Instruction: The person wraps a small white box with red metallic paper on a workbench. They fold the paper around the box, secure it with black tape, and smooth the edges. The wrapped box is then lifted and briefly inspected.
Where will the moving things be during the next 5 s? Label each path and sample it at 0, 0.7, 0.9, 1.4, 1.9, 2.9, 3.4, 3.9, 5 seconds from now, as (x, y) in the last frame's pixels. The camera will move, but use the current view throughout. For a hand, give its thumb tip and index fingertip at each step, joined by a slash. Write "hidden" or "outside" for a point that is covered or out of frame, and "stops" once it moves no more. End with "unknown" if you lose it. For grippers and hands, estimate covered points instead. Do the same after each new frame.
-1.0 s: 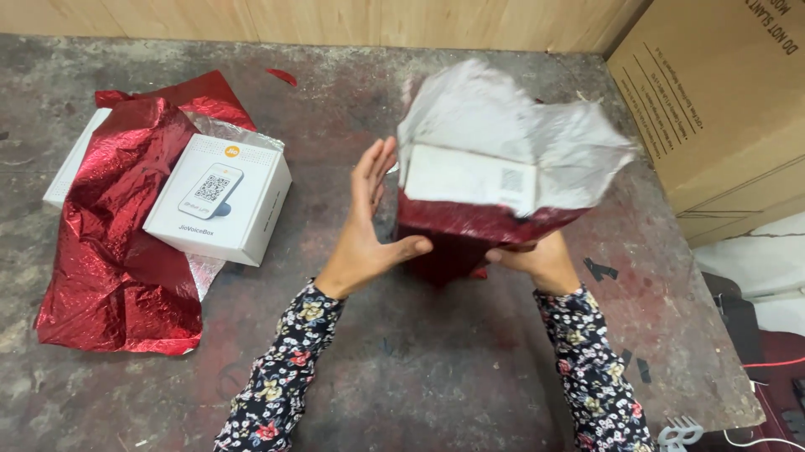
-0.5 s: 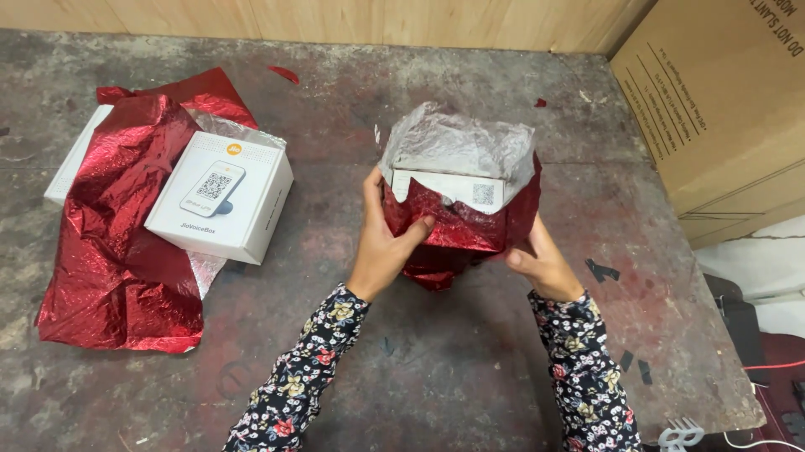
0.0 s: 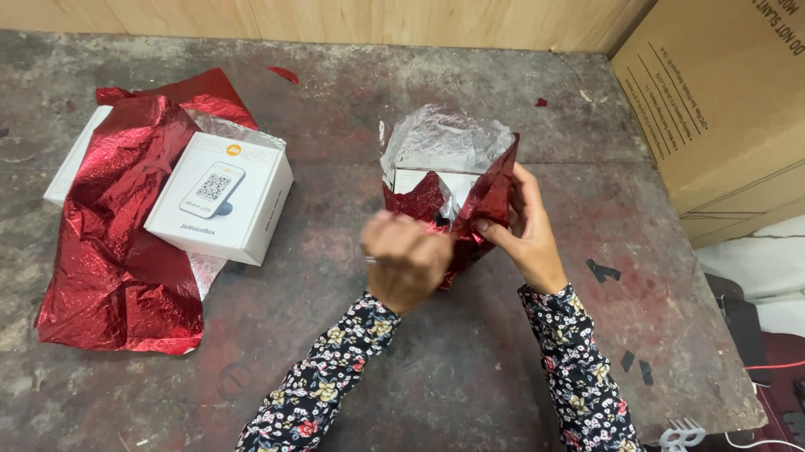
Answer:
small piece of black tape: (443, 220) (443, 220) (443, 220) (443, 220) hidden hidden (471, 268) hidden hidden
left hand: (447, 229)/(436, 223) (495, 250)/(484, 229) (495, 250)/(482, 229) (498, 245)/(489, 225) (491, 246)/(491, 223) (468, 205)/(464, 204) (463, 193)/(460, 188) (464, 194)/(464, 174) (480, 239)/(486, 215)
right hand: (480, 224)/(502, 161) (512, 230)/(507, 175) (538, 198)/(546, 176) (528, 174)/(544, 160) (473, 184)/(485, 172) (493, 234)/(483, 235) (472, 279)/(477, 286) (446, 263)/(446, 264) (500, 200)/(572, 148)

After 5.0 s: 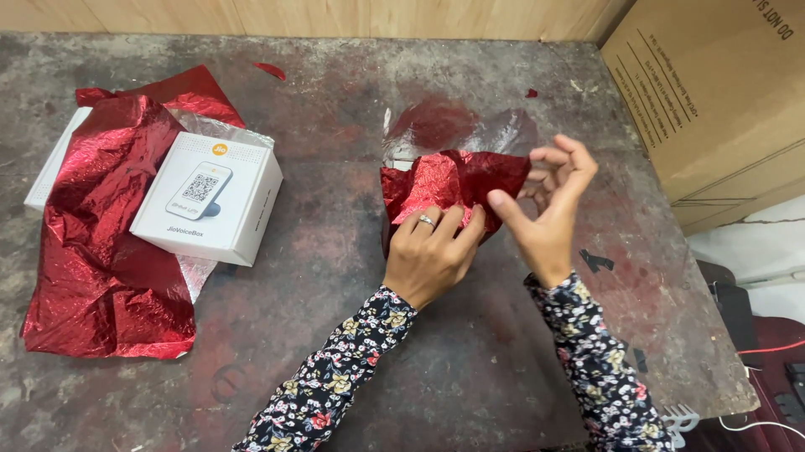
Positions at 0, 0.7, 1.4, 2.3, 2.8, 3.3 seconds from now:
left hand: (472, 232)/(477, 208) (481, 230)/(480, 200) (485, 224)/(480, 193) (472, 205)/(475, 183) (421, 163)/(402, 127) (389, 128)/(356, 80)
right hand: (491, 193)/(561, 139) (568, 112)/(582, 80) (519, 170)/(618, 88) (477, 236)/(476, 217) (444, 220)/(447, 183) (433, 206)/(435, 168)

